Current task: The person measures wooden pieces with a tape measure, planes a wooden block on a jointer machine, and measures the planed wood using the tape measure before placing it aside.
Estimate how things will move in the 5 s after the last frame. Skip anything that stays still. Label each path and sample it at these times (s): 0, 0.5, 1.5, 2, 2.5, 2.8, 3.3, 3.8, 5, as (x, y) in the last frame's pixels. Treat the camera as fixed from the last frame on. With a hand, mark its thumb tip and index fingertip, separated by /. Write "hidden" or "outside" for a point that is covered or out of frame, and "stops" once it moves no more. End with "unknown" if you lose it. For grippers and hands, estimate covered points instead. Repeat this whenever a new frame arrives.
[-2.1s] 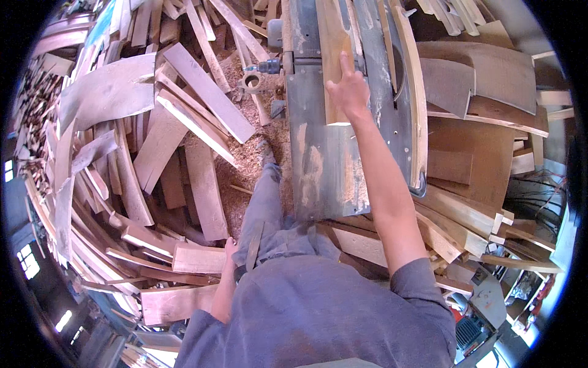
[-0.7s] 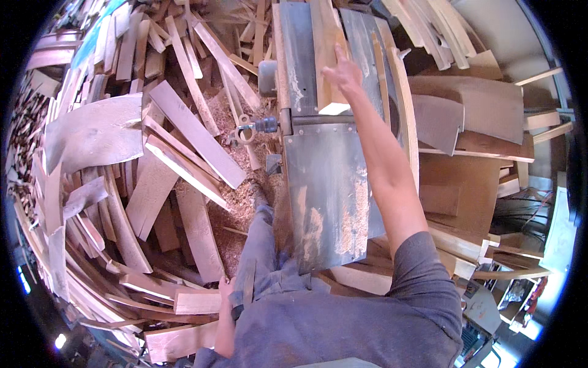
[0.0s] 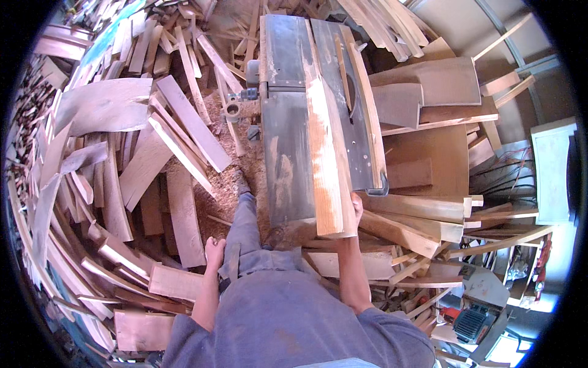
wooden block: (329, 152) (312, 179) (304, 147) (303, 135) (302, 119) (302, 111) (300, 94) (299, 80) (297, 56)
left hand: (224, 239)/(218, 243) (227, 260)/(220, 264) (227, 257)/(220, 258) (229, 258)/(221, 260) (227, 260)/(220, 259) (226, 259)/(221, 258) (229, 256)/(223, 258) (225, 255)/(220, 257) (217, 247)/(211, 249)
right hand: (355, 193)/(339, 183) (309, 222)/(324, 195) (301, 193)/(311, 163) (300, 180)/(310, 150) (298, 161)/(308, 133) (297, 150)/(308, 122) (296, 130)/(307, 104) (296, 110)/(306, 86) (290, 82)/(300, 62)

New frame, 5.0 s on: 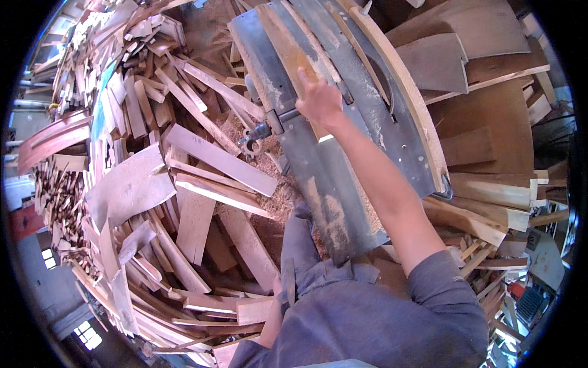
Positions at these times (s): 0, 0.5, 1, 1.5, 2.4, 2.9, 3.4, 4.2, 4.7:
wooden block: (295, 63) (292, 54) (292, 44) (290, 48) (359, 271) (348, 275) (362, 260) (384, 250) (389, 258)
left hand: (290, 273)/(285, 275) (292, 279)/(287, 281) (292, 275)/(287, 277) (282, 261)/(279, 266) (348, 275)/(366, 262) (341, 279)/(357, 266) (365, 263)/(351, 245) (369, 259)/(375, 261) (376, 277)/(378, 266)
right hand: (302, 100)/(302, 69) (297, 82)/(297, 53) (296, 66)/(294, 39) (302, 77)/(304, 45) (390, 283)/(370, 280) (374, 294)/(354, 289) (392, 318)/(380, 304) (407, 290)/(403, 283) (404, 296)/(389, 289)

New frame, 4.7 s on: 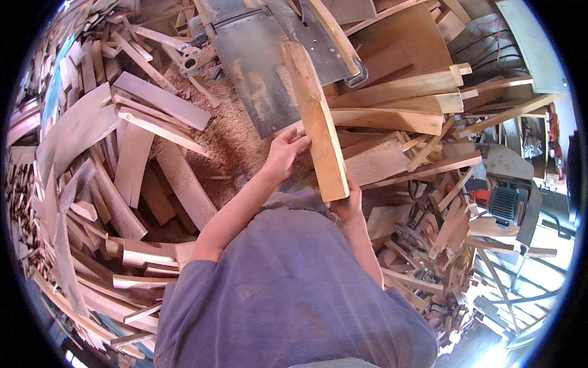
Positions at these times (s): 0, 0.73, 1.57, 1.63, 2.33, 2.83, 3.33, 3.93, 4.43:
wooden block: (316, 120) (325, 116) (319, 117) (318, 117) (292, 127) (278, 121) (244, 117) (246, 122) (264, 125)
left hand: (307, 136)/(307, 129) (320, 158)/(321, 142) (309, 157)/(316, 154) (305, 157)/(314, 156) (289, 165)/(289, 162) (264, 153)/(286, 154) (212, 156)/(248, 149) (207, 154)/(239, 145) (225, 159)/(269, 153)
right hand: (348, 172)/(330, 169) (344, 176)/(320, 174) (339, 176)/(317, 177) (338, 175)/(316, 178) (311, 185)/(305, 181) (323, 205)/(321, 192) (322, 226)/(317, 219) (294, 209)/(291, 206) (292, 204)/(295, 200)

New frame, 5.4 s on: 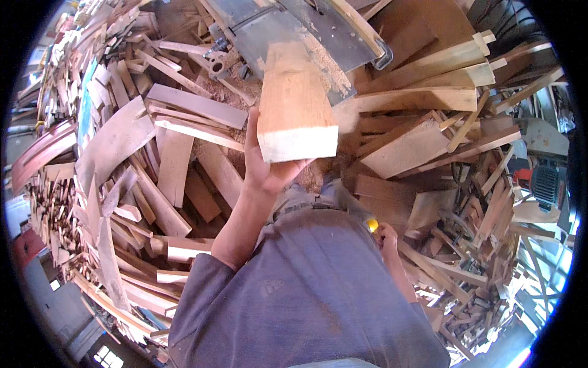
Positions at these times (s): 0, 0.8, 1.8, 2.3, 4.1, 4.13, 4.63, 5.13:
wooden block: (294, 97) (296, 95) (295, 119) (296, 117) (297, 121) stops
yellow tape measure: (372, 224) (375, 224) (437, 172) (285, 148) (401, 160) (403, 161) (417, 155) (417, 156)
left hand: (249, 111)/(300, 100) (252, 109)/(304, 100) (277, 155)/(304, 150) (270, 160)/(306, 156) (276, 163)/(302, 160) stops
right hand: (380, 229)/(377, 224) (370, 235)/(373, 228) (439, 182)/(437, 158) (286, 159)/(286, 134) (408, 162)/(398, 152) (408, 163)/(399, 152) (424, 161)/(412, 145) (423, 163)/(413, 147)

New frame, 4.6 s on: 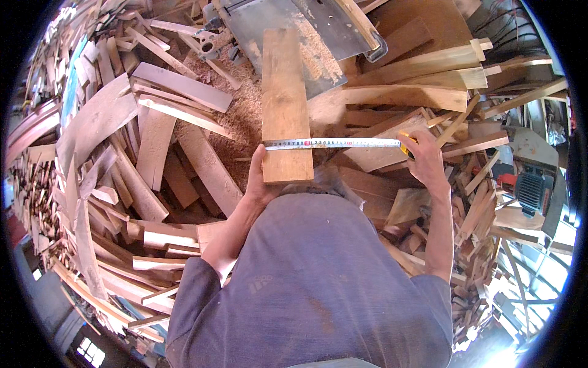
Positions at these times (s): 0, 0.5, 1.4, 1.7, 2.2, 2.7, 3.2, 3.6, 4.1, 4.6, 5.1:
wooden block: (285, 103) (285, 103) (283, 102) (283, 103) (283, 103) (285, 103) (283, 102) (288, 99) (285, 90) (286, 98) (283, 90)
yellow tape measure: (406, 146) (406, 148) (401, 157) (401, 157) (401, 152) (390, 166) (367, 215) (364, 222) (362, 221) hidden hidden
right hand: (413, 154)/(402, 136) (412, 155)/(403, 138) (406, 164)/(397, 145) (406, 163)/(396, 143) (406, 161)/(396, 142) (391, 173)/(387, 149) (363, 215)/(363, 198) (357, 222)/(355, 210) (355, 224)/(354, 214) (353, 222)/(354, 213) (354, 219)/(354, 212)

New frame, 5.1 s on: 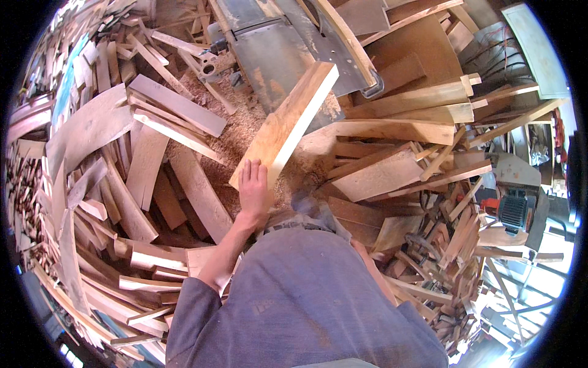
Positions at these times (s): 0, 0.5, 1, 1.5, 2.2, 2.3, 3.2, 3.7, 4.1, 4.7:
wooden block: (284, 124) (292, 113) (290, 112) (282, 112) (289, 116) stops
yellow tape measure: hidden hidden (351, 257) (349, 248) (343, 242) (341, 243) hidden hidden hidden hidden
left hand: (266, 181)/(264, 167) (268, 165)/(271, 153) (264, 149)/(253, 133) (258, 141)/(255, 138) (267, 146)/(264, 142) (270, 144)/(267, 140) (273, 147)/(269, 141) stops
right hand: (343, 248)/(343, 240) (343, 254)/(343, 245) (348, 245)/(348, 233) (347, 254)/(346, 234) (339, 245)/(339, 234) (341, 241)/(342, 233) (346, 239)/(347, 234) (349, 240)/(349, 235) stops

